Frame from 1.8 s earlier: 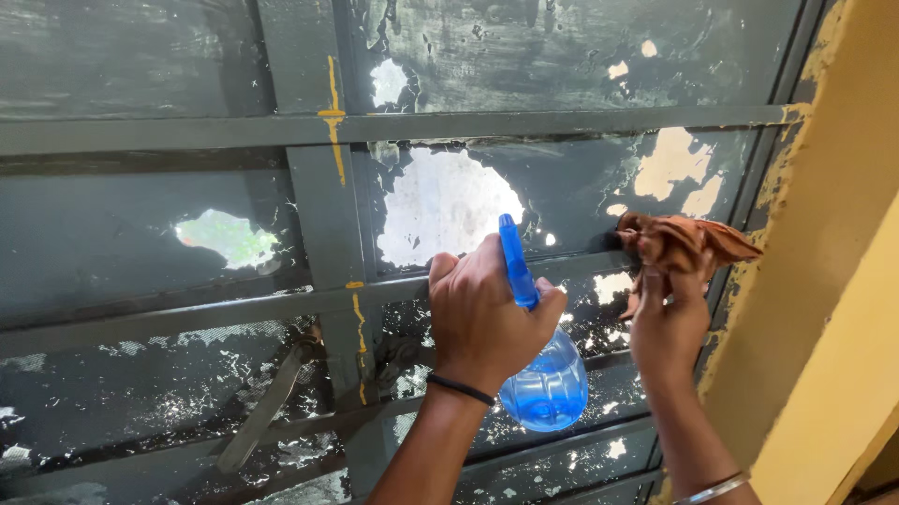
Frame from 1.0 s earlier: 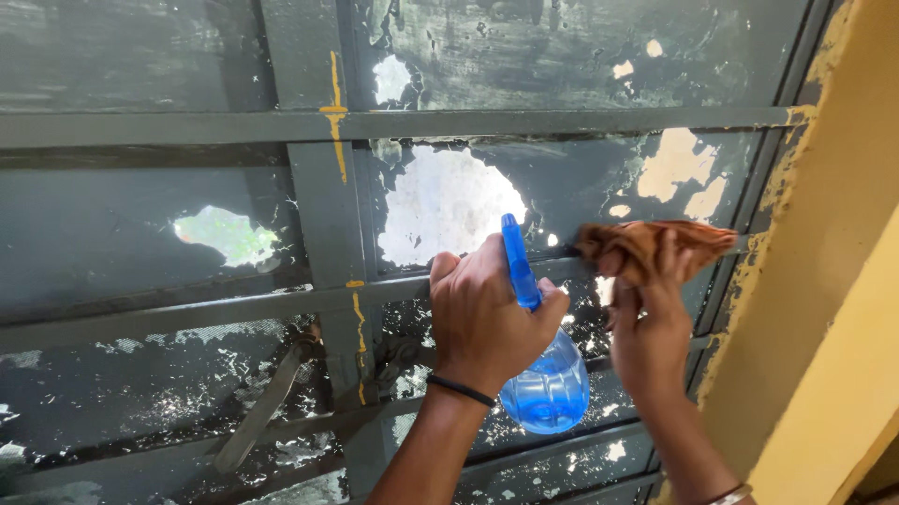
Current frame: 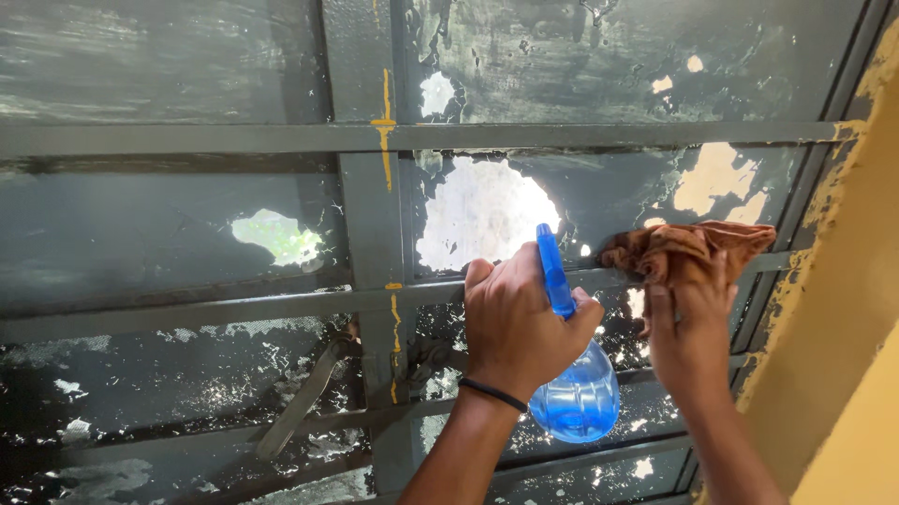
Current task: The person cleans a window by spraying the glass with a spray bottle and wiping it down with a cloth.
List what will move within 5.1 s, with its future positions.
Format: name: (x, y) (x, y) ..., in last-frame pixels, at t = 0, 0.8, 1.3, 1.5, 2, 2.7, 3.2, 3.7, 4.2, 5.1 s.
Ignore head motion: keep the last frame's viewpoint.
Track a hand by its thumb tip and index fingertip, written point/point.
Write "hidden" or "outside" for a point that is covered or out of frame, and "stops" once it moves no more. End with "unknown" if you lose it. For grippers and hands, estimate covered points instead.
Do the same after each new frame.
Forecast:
blue spray bottle: (575, 375) (572, 375) (498, 383) (465, 389) (475, 391) stops
brown cloth: (683, 250) (641, 262) (631, 260) (631, 265) (568, 263) (545, 276) (550, 271) (593, 257) (614, 251) (658, 213)
left hand: (577, 291)/(553, 281) (579, 291)/(557, 275) (531, 269)/(512, 274) (494, 280)/(476, 283) (493, 284)/(472, 283) (495, 280)/(475, 279) (497, 290)/(474, 284) (493, 285)/(471, 285) stops
right hand: (648, 287)/(649, 266) (623, 299)/(621, 275) (609, 296)/(611, 265) (603, 295)/(605, 267) (544, 307)/(550, 270) (516, 318)/(537, 260) (529, 323)/(542, 275) (555, 292)/(525, 272) (586, 283)/(594, 268) (601, 233)/(620, 213)

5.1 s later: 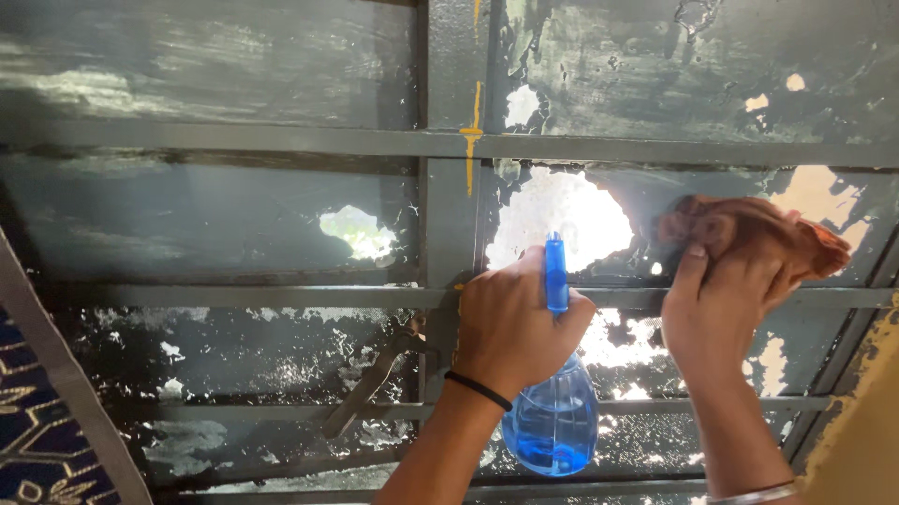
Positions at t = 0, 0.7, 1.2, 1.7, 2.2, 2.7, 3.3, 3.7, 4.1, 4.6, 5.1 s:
blue spray bottle: (553, 391) (553, 390) (535, 388) (526, 396) (535, 392) (537, 372) (521, 289) (552, 247) (543, 250) (548, 234) (555, 235)
brown cloth: (747, 230) (668, 278) (668, 281) (671, 283) (672, 279) (680, 282) (668, 276) (677, 272) (668, 275) (674, 275) (682, 268)
left hand: (573, 291)/(549, 293) (572, 288)/(550, 289) (572, 300)/(565, 285) (574, 310)/(566, 294) (582, 315)/(571, 303) (591, 293)/(589, 266) (556, 185)/(556, 154) (567, 139)/(577, 114) (563, 130)/(552, 141) (565, 106)/(540, 111) (584, 137)/(553, 107)
right hand: (683, 247)/(703, 228) (637, 297)/(663, 261) (641, 301)/(651, 273) (644, 304)/(654, 276) (638, 305)/(646, 276) (637, 307)/(650, 275) (640, 305)/(653, 271) (642, 298)/(650, 270) (638, 296)/(649, 262) (636, 296)/(652, 263) (622, 269)/(619, 244)

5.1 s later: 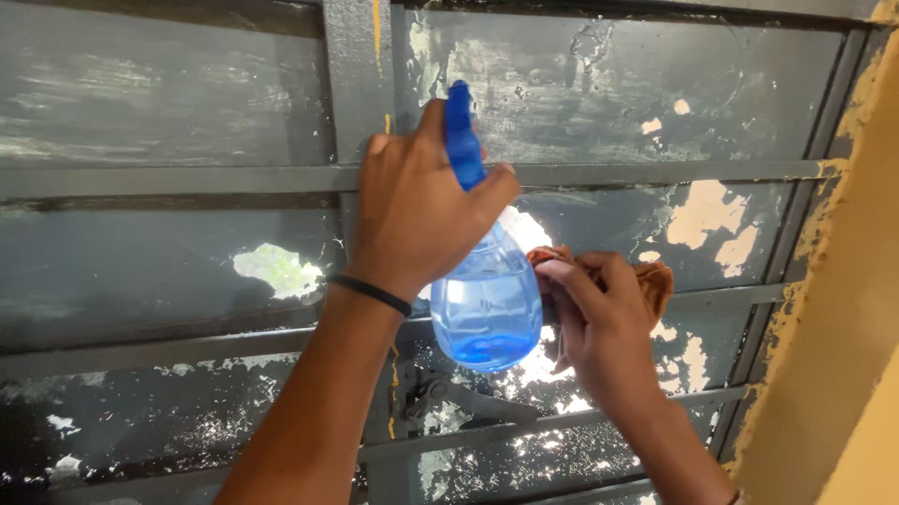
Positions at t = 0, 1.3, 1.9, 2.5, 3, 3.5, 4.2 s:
blue spray bottle: (483, 262) (486, 271) (490, 272) (475, 279) (479, 276) (489, 272) (486, 274)
brown cloth: (607, 288) (585, 284) (602, 238) (572, 281) (565, 264) (574, 245) (586, 232)
left hand: (501, 167)/(470, 141) (500, 193)/(474, 143) (503, 193)/(474, 143) (506, 188)/(469, 163) (505, 190)/(468, 159) (515, 187)/(476, 162) (508, 187)/(475, 204)
right hand: (555, 293)/(548, 268) (530, 293)/(522, 269) (600, 244)/(599, 210) (546, 275)/(534, 255) (543, 272)/(540, 236) (556, 266)/(555, 236) (585, 239)/(584, 223)

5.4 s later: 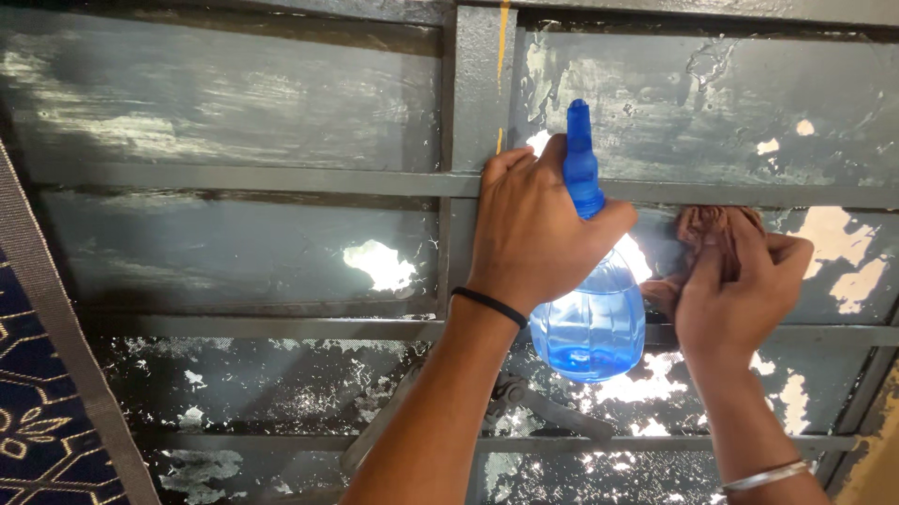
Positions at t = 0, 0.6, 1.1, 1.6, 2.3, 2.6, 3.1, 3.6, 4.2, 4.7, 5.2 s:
blue spray bottle: (591, 288) (591, 290) (590, 291) (589, 289) (592, 289) (593, 289) (588, 291) (584, 396) (580, 416) (582, 421) (583, 425)
brown cloth: (708, 243) (674, 258) (670, 266) (670, 256) (685, 248) (738, 245) (671, 271) (669, 276) (668, 274) (714, 251) (723, 252)
left hand: (618, 208)/(583, 214) (614, 207)/(585, 202) (616, 208)/(582, 205) (610, 210)/(582, 180) (613, 204)/(586, 167) (612, 211)/(585, 179) (610, 211)/(606, 174) (616, 322)/(603, 283) (623, 343)/(590, 321) (630, 349)/(589, 328) (630, 354)/(589, 326)
right hand: (706, 235)/(713, 214) (662, 268)/(667, 239) (667, 280)/(667, 249) (663, 259)/(667, 229) (680, 254)/(690, 227) (744, 256)/(758, 221) (649, 279)/(650, 243) (650, 282)/(650, 247) (647, 277)/(649, 244) (713, 253)/(706, 236) (720, 261)/(732, 227)

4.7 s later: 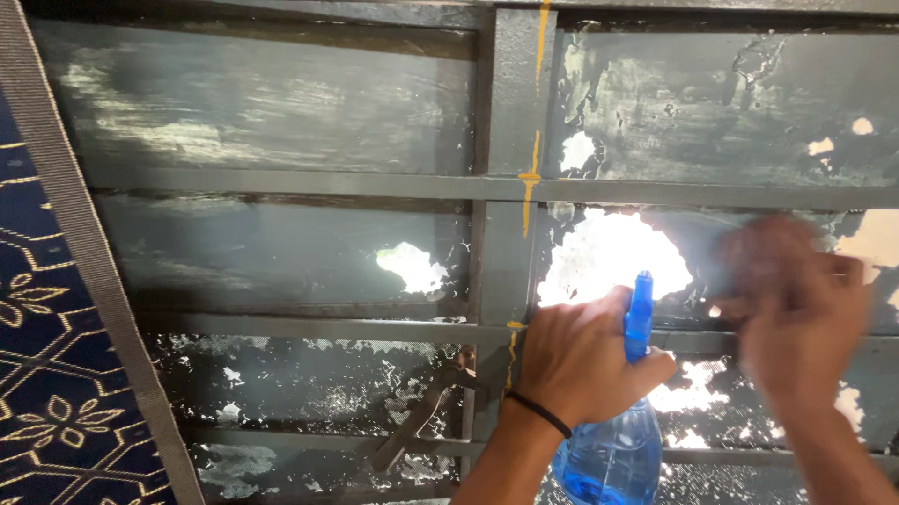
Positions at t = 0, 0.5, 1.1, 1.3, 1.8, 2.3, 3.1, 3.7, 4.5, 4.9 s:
blue spray bottle: (615, 431) (616, 435) (609, 431) (611, 433) (612, 433) (611, 432) (620, 433) (629, 437) (642, 442) (642, 437)
brown cloth: (766, 258) (776, 260) (726, 273) (754, 267) (722, 292) (735, 303) (743, 331) (787, 331) (784, 331) (775, 322)
right hand: (765, 260)/(757, 241) (773, 269)/(788, 232) (710, 293)/(718, 255) (749, 270)/(747, 245) (722, 292)/(694, 268) (733, 309)/(728, 280) (704, 340)/(700, 325) (740, 335)/(727, 313) (732, 348)/(712, 330) (732, 340)/(711, 312)

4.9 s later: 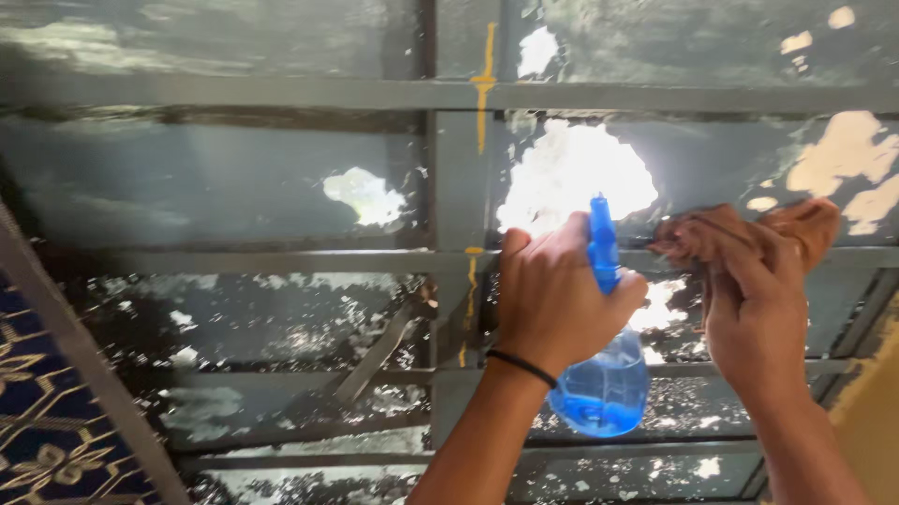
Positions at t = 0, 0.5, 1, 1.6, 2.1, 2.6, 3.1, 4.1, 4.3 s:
brown cloth: (740, 236) (754, 240) (740, 243) (745, 243) (753, 232) (706, 236) (682, 242) (735, 248) (693, 255)
right hand: (696, 258)/(677, 230) (705, 256)/(712, 224) (690, 275)/(676, 239) (708, 270)/(690, 234) (741, 239)/(734, 210) (693, 260)/(696, 223) (648, 276)/(671, 239) (721, 261)/(723, 240) (680, 280)/(705, 253)

